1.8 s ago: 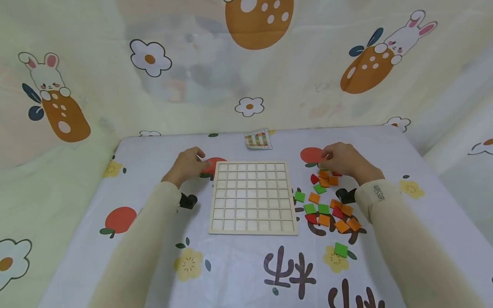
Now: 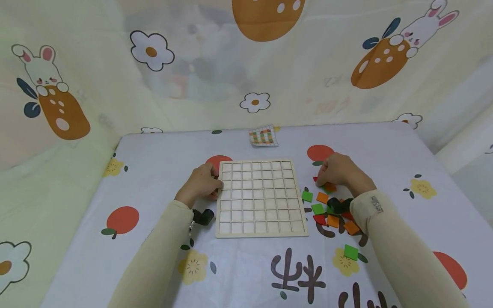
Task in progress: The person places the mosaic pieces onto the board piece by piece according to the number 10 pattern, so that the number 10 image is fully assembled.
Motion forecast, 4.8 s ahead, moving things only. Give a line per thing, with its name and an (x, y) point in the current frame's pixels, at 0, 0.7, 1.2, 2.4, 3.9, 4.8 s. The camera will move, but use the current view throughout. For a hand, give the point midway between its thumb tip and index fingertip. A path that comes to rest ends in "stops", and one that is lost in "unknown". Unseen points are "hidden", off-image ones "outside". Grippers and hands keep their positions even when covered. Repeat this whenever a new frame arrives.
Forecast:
red quarter-circle tile: (316, 179) (304, 173) (285, 171) (277, 174) stops
orange square tile: (329, 188) (329, 188) (329, 188) (329, 188) (329, 185) (310, 181)
right hand: (323, 182) (309, 170) (295, 167) (287, 172) (333, 181) (318, 176)

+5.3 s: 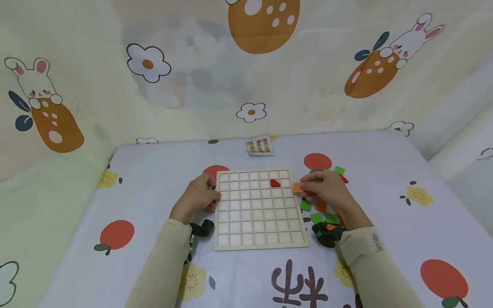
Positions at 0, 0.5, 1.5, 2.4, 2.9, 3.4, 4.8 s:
orange square tile: (297, 187) (274, 180) (265, 184) stops
red quarter-circle tile: (344, 180) (344, 180) (344, 180) (344, 180) (342, 179) (340, 178) (279, 177)
right hand: (306, 182) (282, 176) (274, 179) (277, 176) (335, 172) (345, 180) (289, 172)

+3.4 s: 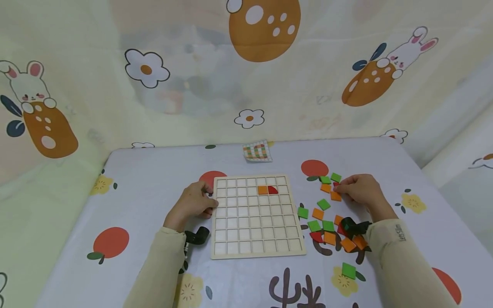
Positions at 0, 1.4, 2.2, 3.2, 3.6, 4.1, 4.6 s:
red quarter-circle tile: (337, 185) (276, 183) (257, 187) (252, 191) stops
right hand: (342, 186) (286, 178) (266, 182) (262, 185) (261, 186) (302, 175) (327, 178)

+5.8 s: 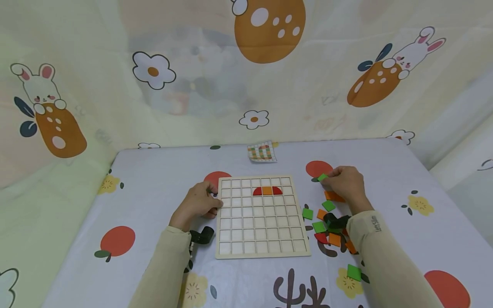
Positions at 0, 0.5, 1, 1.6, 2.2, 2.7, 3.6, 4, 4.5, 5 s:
green square tile: (323, 178) (320, 181) (301, 188) (287, 195) (282, 197) (280, 199) stops
green square tile: (341, 177) (341, 177) (341, 177) (341, 177) (341, 177) (341, 177) (341, 176) (341, 176) (341, 178) (321, 178)
right hand: (330, 179) (326, 177) (310, 183) (296, 189) (291, 192) (289, 192) (332, 174) (349, 175) (347, 177) (331, 175)

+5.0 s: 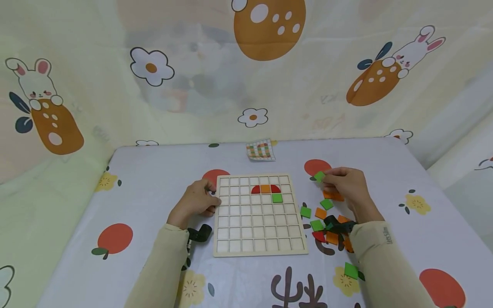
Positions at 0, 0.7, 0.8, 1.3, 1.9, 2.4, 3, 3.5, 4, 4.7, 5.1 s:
green square tile: (320, 176) (277, 186) (271, 188) (259, 194) (257, 197) stops
orange square tile: (327, 194) (327, 194) (327, 194) (327, 194) (327, 194) (327, 194) (327, 194) (327, 193) (327, 195) (288, 203) (281, 207)
right hand: (329, 174) (287, 181) (282, 183) (270, 188) (268, 192) (268, 192) (302, 186) (333, 190) (332, 192) (298, 197) (290, 201)

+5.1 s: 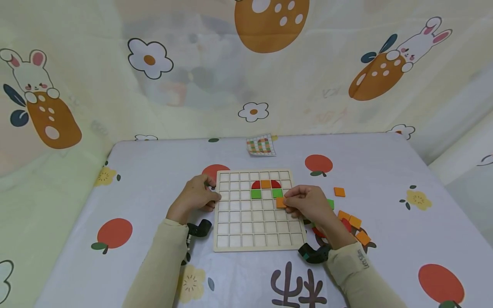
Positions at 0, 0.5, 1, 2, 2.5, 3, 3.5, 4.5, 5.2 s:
orange square tile: (339, 192) (339, 192) (339, 192) (339, 192) (338, 192) (331, 191) (289, 193) (257, 203) (257, 204)
right hand: (291, 197) (289, 197) (289, 197) (346, 189) (344, 191) (337, 185) (299, 187) (268, 198) (268, 197)

